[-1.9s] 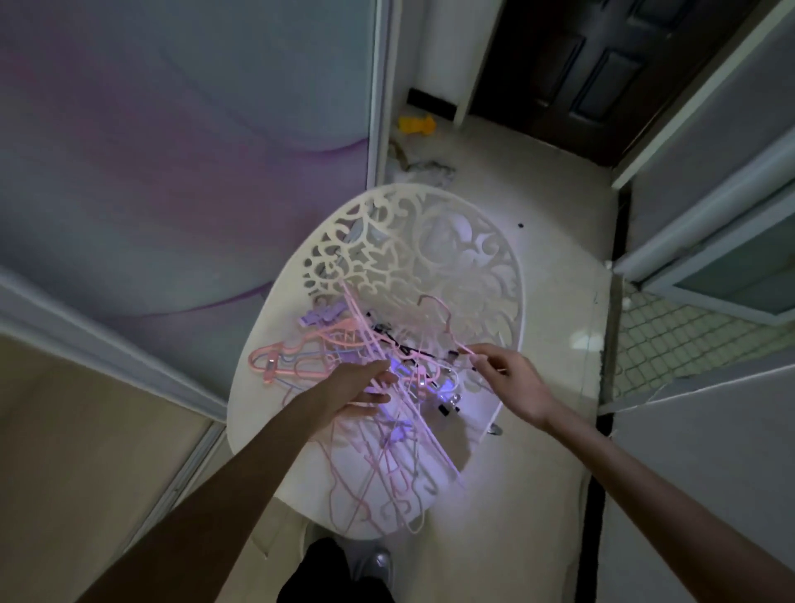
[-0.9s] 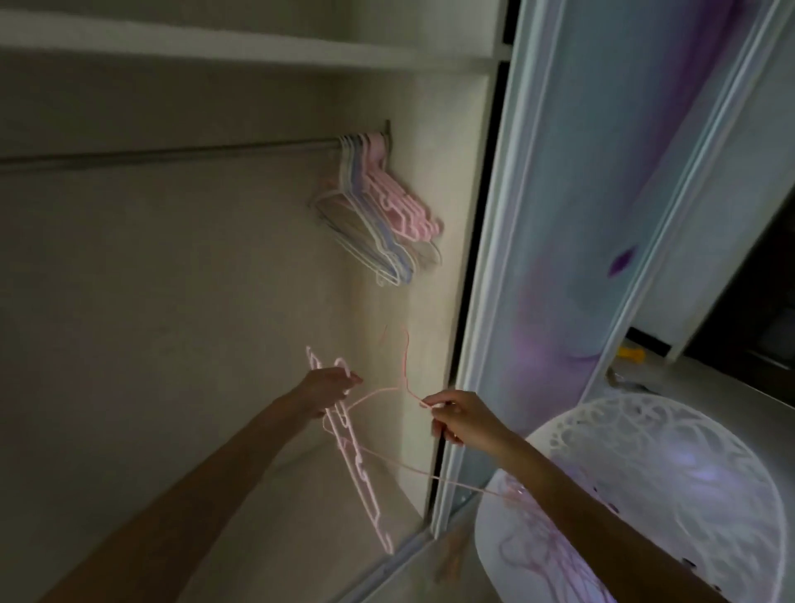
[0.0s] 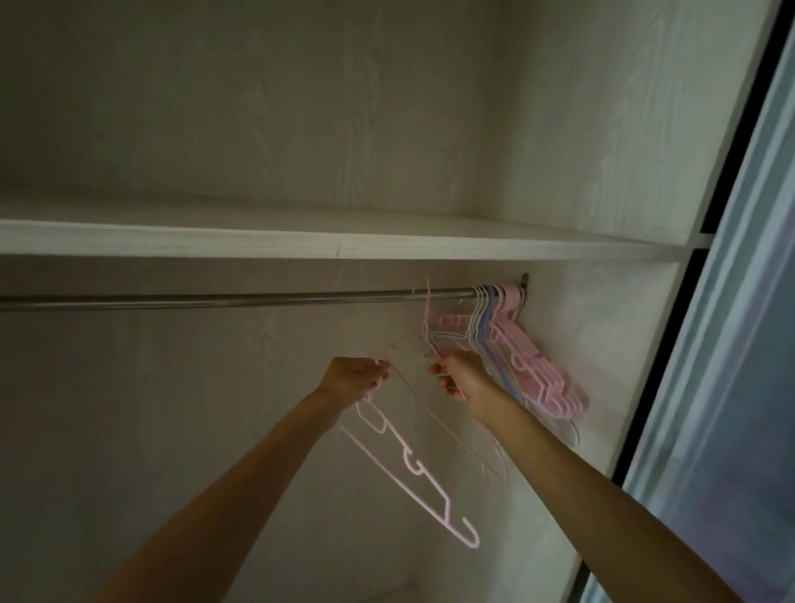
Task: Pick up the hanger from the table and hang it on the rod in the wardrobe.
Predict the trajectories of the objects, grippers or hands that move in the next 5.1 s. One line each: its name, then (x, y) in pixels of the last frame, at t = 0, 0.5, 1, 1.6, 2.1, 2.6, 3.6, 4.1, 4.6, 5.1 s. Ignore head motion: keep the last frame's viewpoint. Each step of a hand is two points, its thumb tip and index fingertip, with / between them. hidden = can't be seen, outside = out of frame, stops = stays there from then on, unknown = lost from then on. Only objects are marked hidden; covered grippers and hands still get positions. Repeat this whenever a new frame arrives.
thin pink wire hanger: (445, 398) (431, 391) (432, 377) (464, 375) hidden hidden hidden hidden hidden hidden
light pink plastic hanger: (400, 460) (385, 429) (383, 427) (395, 426) (435, 414) (457, 360) (478, 365) (484, 361) (477, 357) (477, 357)
left hand: (381, 371)/(382, 367) (379, 343)/(382, 344) (377, 342)/(375, 345) (390, 342)/(391, 344) (426, 343)/(425, 346) (351, 319)/(354, 295) (354, 324)/(356, 284) (349, 335)/(354, 288) (457, 417)/(461, 402) outside
right hand: (443, 358)/(432, 355) (431, 369)/(431, 364) (416, 313)/(417, 278) (462, 315)/(470, 274) (434, 399)/(420, 394) (440, 326)/(434, 321) (466, 313)/(472, 280) (467, 318)/(473, 279) (533, 429)/(517, 416) outside

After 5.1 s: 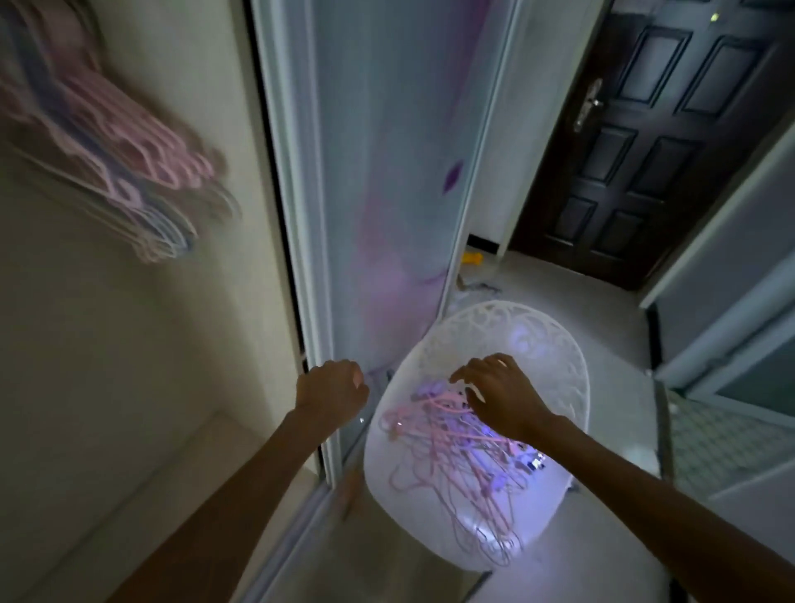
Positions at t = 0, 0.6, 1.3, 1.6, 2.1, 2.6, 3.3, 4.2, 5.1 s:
pink plastic clip hanger: (435, 413) (435, 413) (447, 421) (455, 415) (456, 395) (455, 391) (440, 392) (434, 401) (409, 401)
thin pink wire hanger: hidden hidden hidden hidden hidden (483, 502) (489, 486) (538, 439) (553, 416)
left hand: (362, 380)/(359, 376) (410, 429)/(407, 425) (417, 414)/(408, 408) (428, 410)/(418, 407) (439, 380)/(430, 379) (433, 386)/(426, 387) (421, 390)/(415, 396) (418, 407)/(418, 408) (395, 402)/(402, 409)
right hand: (473, 393)/(457, 386) (515, 456)/(505, 452) (471, 442)/(481, 407) (482, 442)/(487, 404) (486, 431)/(495, 396) (456, 451)/(461, 458) (474, 444)/(471, 448) (492, 412)/(487, 414) (532, 367)/(536, 388)

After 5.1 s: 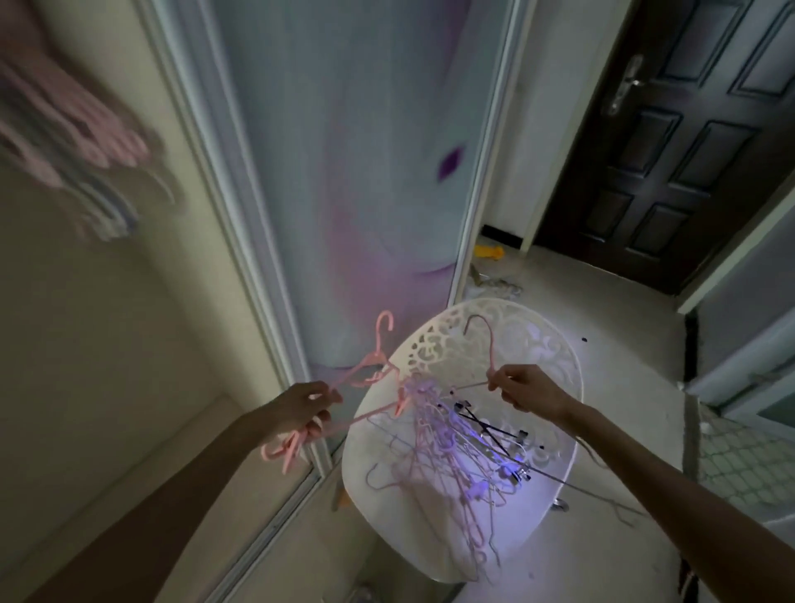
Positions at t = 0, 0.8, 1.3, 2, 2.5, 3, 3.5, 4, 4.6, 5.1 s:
pink plastic clip hanger: (354, 395) outside outside outside outside outside outside outside outside outside
thin pink wire hanger: (515, 423) (186, 439) outside outside outside outside outside outside hidden hidden
left hand: (332, 396)/(337, 405) outside outside outside outside outside outside outside outside outside
right hand: (487, 368)/(489, 392) (79, 378)/(91, 415) outside outside outside outside outside outside outside outside

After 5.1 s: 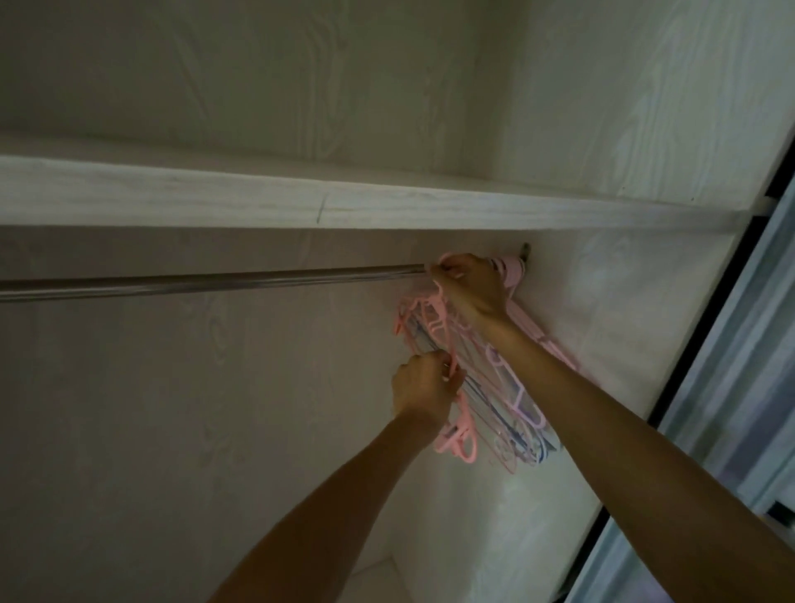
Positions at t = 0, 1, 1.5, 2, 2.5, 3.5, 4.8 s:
pink plastic clip hanger: (441, 361) (434, 365) (467, 358) (476, 355) (490, 378) hidden hidden
left hand: (461, 363)/(454, 368) (451, 266)/(438, 254) (472, 266)/(455, 256) (483, 269)/(457, 252) (483, 305)/(473, 285) outside outside
right hand: (428, 267)/(432, 270) (436, 320)/(447, 341) (460, 315)/(470, 310) (465, 315)/(486, 332) (536, 381)/(542, 390) outside outside

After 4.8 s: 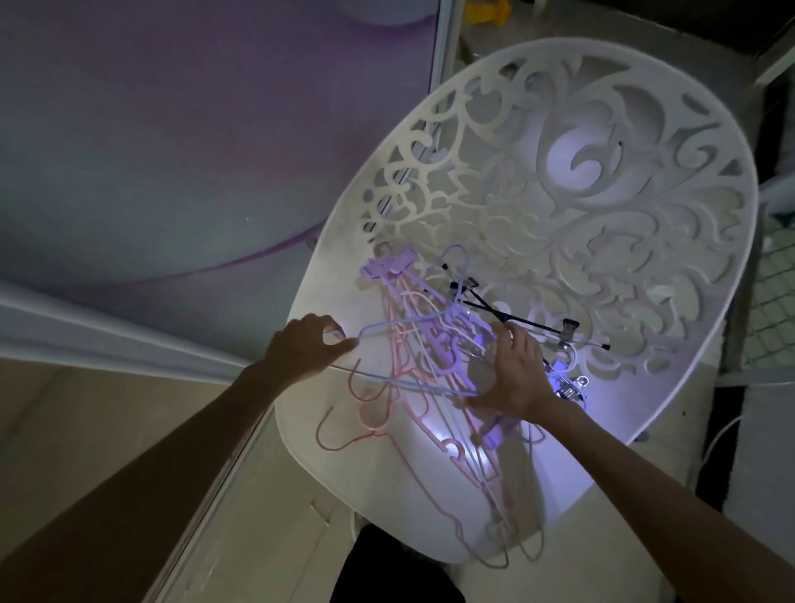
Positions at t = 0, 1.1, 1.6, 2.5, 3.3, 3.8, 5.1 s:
blue wire hanger: (435, 348) (503, 339) (418, 311) (368, 402) (335, 414) (317, 402) (353, 376)
white wire hanger: (457, 398) (457, 398) (457, 398) (519, 425) (354, 404) (340, 378) (374, 357)
purple plastic clip hanger: (453, 317) (453, 317) (453, 317) (453, 317) (453, 317) (460, 323) (475, 321)
left hand: (355, 338)/(341, 336) (342, 379)/(332, 329) (439, 278)/(447, 275) (398, 341)/(415, 368) (358, 339)/(369, 344) (329, 324)/(344, 321) (366, 300)/(374, 295)
right hand: (457, 404)/(493, 324) (519, 374)/(539, 302) (473, 343)/(475, 237) (525, 405)/(515, 403) (484, 389)/(479, 388) (429, 374)/(485, 318) (507, 362)/(490, 371)

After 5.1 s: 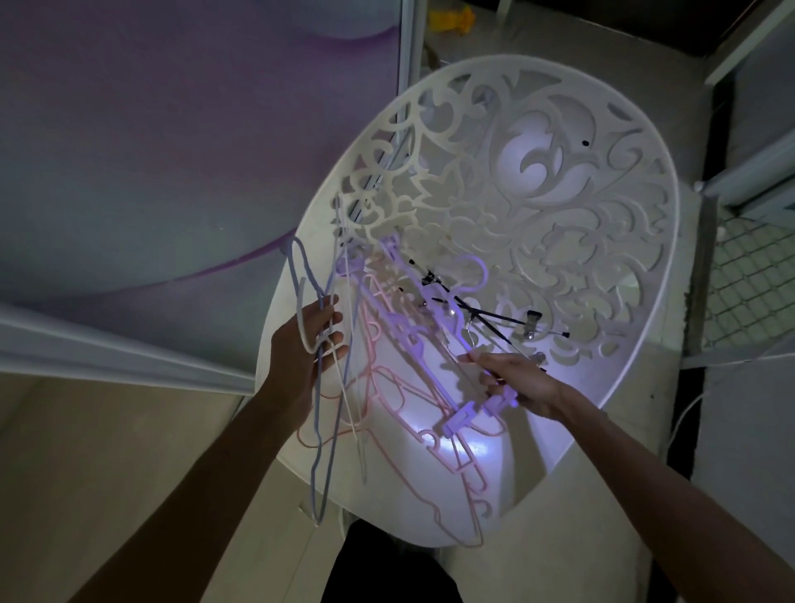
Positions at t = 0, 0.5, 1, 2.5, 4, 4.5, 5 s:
blue wire hanger: (325, 373) (306, 387) (285, 415) hidden hidden hidden hidden
white wire hanger: (345, 354) (322, 365) (286, 356) hidden hidden hidden hidden
left hand: (334, 300)/(342, 296) (308, 301)/(318, 304) (292, 308)/(302, 318) unknown
right hand: (474, 353)/(459, 363) (469, 363)/(445, 364) (489, 369)/(452, 374) unknown

